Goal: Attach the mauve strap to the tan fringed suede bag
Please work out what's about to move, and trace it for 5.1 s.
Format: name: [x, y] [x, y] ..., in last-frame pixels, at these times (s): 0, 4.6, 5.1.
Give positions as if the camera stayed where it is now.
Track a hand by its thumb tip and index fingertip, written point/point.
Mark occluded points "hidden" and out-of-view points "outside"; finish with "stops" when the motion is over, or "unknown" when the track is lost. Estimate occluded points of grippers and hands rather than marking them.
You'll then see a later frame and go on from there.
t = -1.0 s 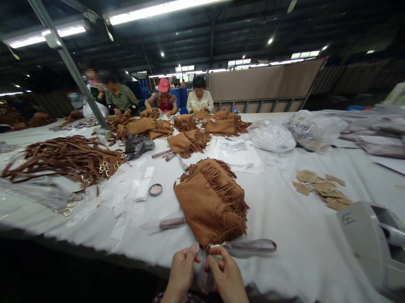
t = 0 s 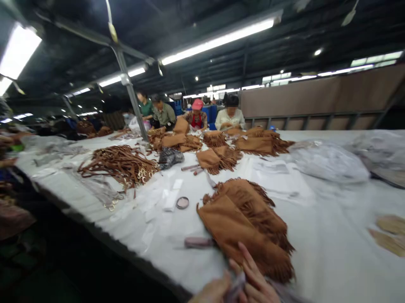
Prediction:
tan fringed suede bag: [239, 233] [219, 159] [219, 159]
left hand: [216, 249]/[232, 269] [239, 253]/[237, 242] [240, 242]/[234, 241]
right hand: [246, 269]/[242, 243] outside unknown

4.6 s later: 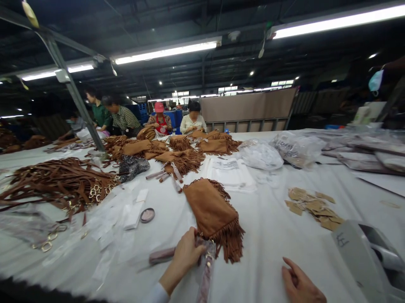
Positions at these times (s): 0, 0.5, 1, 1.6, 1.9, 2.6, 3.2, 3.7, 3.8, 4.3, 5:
tan fringed suede bag: [211, 210] [211, 210] [211, 210] [211, 210] [211, 210] [212, 207] [210, 210] [206, 220] stops
mauve strap in plastic sleeve: [206, 276] [206, 276] [206, 276] [209, 275] [201, 266] [183, 244] [203, 271] outside outside outside outside
left hand: [201, 246]/[199, 238] [201, 236]/[197, 237] [206, 248]/[202, 239] [211, 261]/[209, 255] unknown

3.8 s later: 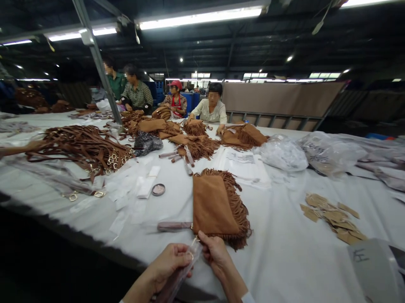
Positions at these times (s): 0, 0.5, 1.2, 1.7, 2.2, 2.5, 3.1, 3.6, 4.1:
mauve strap in plastic sleeve: [177, 278] [185, 275] [185, 278] [182, 283] [179, 282] [182, 282] [185, 277] [193, 265] [183, 281]
left hand: [195, 256]/[195, 256] [199, 240]/[199, 249] [194, 243]/[193, 254] [187, 240]/[188, 253] [190, 249]/[193, 264] [191, 250]/[194, 263] [191, 247]/[196, 255] [193, 258]/[199, 245] [174, 290]/[179, 286]
right hand: [198, 230]/[203, 241] [200, 229]/[204, 240] [202, 228]/[200, 244] [191, 241]/[195, 256] [192, 233]/[197, 247] [198, 229]/[200, 251] [190, 243]/[193, 249] [201, 231]/[199, 255] [200, 235]/[201, 249]

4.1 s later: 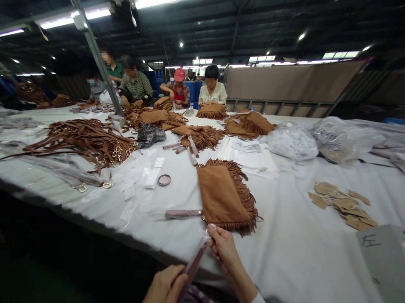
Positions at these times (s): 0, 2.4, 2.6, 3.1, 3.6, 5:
mauve strap in plastic sleeve: [194, 266] [207, 247] [203, 254] [203, 254] [204, 255] [206, 265]
left hand: [186, 274]/[190, 271] [210, 242]/[208, 253] [208, 243]/[207, 252] [206, 246]/[209, 253] [208, 244]/[209, 247] [212, 241]/[207, 244]

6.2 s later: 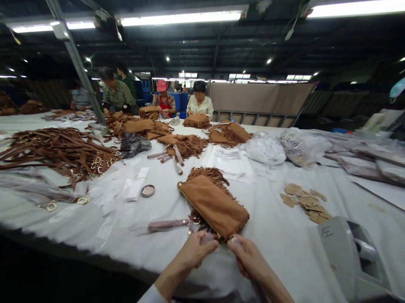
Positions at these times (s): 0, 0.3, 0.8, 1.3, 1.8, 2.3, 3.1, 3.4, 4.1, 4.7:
tan fringed suede bag: [214, 205] [214, 208] [213, 207] [213, 209] [217, 212] [215, 212] [213, 211] [210, 218] stops
mauve strap in plastic sleeve: [256, 284] hidden hidden hidden hidden [250, 277] stops
plastic-wrapped zipper tassel: [208, 240] [206, 251] [208, 265] [206, 266] [209, 252] [208, 252] [200, 281] [193, 281] [191, 283] [189, 288]
left hand: [215, 235]/[212, 243] [208, 242]/[202, 256] [215, 261]/[213, 264] [211, 248]/[207, 252] [212, 244]/[209, 244] [208, 241]/[205, 234] [211, 260]/[208, 273] [200, 267]/[196, 284] [202, 276]/[201, 290] [204, 283]/[201, 287]
right hand: [227, 240]/[229, 246] [229, 254]/[230, 240] [221, 246]/[215, 240] [220, 253]/[212, 249] [210, 246]/[206, 256] unknown

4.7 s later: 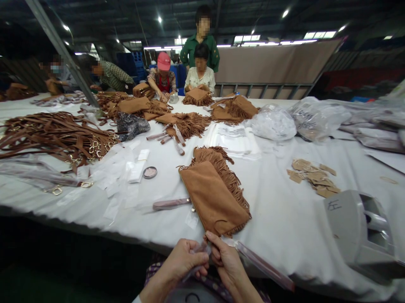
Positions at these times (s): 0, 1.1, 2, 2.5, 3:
left hand: [211, 256]/[208, 258] [212, 243]/[207, 258] [209, 242]/[204, 251] [205, 238]/[206, 243] [202, 243]/[205, 260]
right hand: [208, 231]/[211, 244] [208, 234]/[216, 253] [212, 236]/[210, 247] [204, 242]/[206, 250] [203, 238]/[208, 254]

